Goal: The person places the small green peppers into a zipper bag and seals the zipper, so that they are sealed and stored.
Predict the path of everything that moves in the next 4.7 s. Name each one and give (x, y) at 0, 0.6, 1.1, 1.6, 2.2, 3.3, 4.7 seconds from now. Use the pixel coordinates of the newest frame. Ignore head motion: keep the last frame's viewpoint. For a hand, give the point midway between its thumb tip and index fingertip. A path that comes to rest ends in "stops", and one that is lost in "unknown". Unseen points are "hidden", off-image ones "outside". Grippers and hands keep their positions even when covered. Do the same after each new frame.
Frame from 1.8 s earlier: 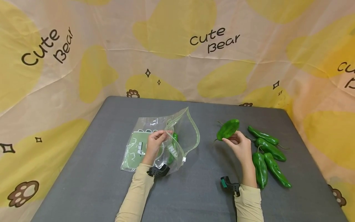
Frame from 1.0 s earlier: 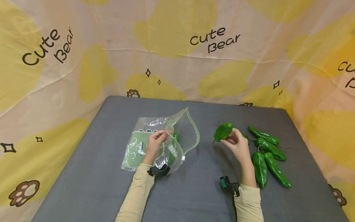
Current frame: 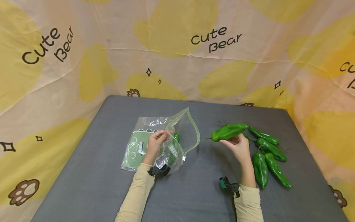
green pepper: (229, 131) (226, 131) (222, 131) (213, 132) (207, 137) (201, 140) (191, 143)
right hand: (223, 136) (221, 137) (216, 136) (208, 138) (201, 141) (201, 143) (196, 145)

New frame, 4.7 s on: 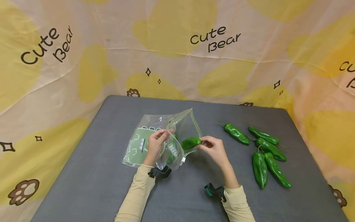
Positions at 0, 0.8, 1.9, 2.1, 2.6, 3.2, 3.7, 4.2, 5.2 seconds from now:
green pepper: (190, 143) (192, 138) (190, 140) (187, 140) (186, 136) (183, 136) (181, 133) (178, 134) (179, 135)
right hand: (195, 145) (195, 141) (193, 142) (191, 142) (192, 141) (191, 142) (193, 140) (197, 138) (202, 137)

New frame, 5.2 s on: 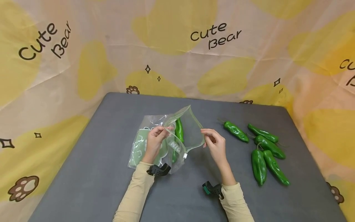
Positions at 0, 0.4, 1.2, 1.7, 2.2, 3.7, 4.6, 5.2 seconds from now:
green pepper: (259, 166) (259, 166) (259, 166) (259, 166) (259, 166) (259, 168) (253, 167) (243, 155)
right hand: (201, 135) (216, 130) (245, 131) (257, 134) (258, 138) (259, 154) (249, 153) (243, 144)

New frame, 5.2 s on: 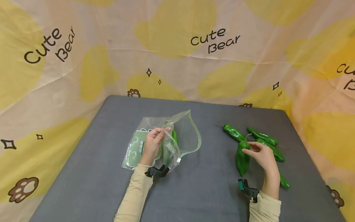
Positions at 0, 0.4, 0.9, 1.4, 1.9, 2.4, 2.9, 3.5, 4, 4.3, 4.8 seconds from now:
green pepper: (242, 157) (238, 153) (237, 148) (238, 145) (239, 144) (236, 142) (234, 141) (231, 139) (225, 138) (223, 137) (220, 136)
right hand: (243, 147) (242, 145) (241, 145) (246, 143) (246, 141) (242, 139) (240, 138) (238, 137) (234, 136) (231, 137) (228, 136)

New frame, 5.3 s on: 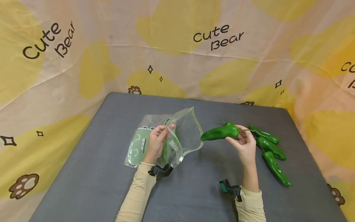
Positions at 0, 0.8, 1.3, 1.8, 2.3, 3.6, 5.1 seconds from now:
green pepper: (220, 133) (204, 134) (193, 137) (190, 137) (186, 136) (178, 140) (177, 143)
right hand: (229, 132) (211, 134) (198, 137) (194, 137) (189, 137) (179, 136) (215, 140)

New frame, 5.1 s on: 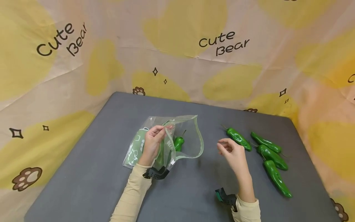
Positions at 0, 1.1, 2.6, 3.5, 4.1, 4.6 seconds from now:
green pepper: (276, 178) (271, 170) (265, 156) (256, 149) stops
right hand: (215, 144) (269, 157) (269, 149) (263, 146) (264, 146) (265, 148)

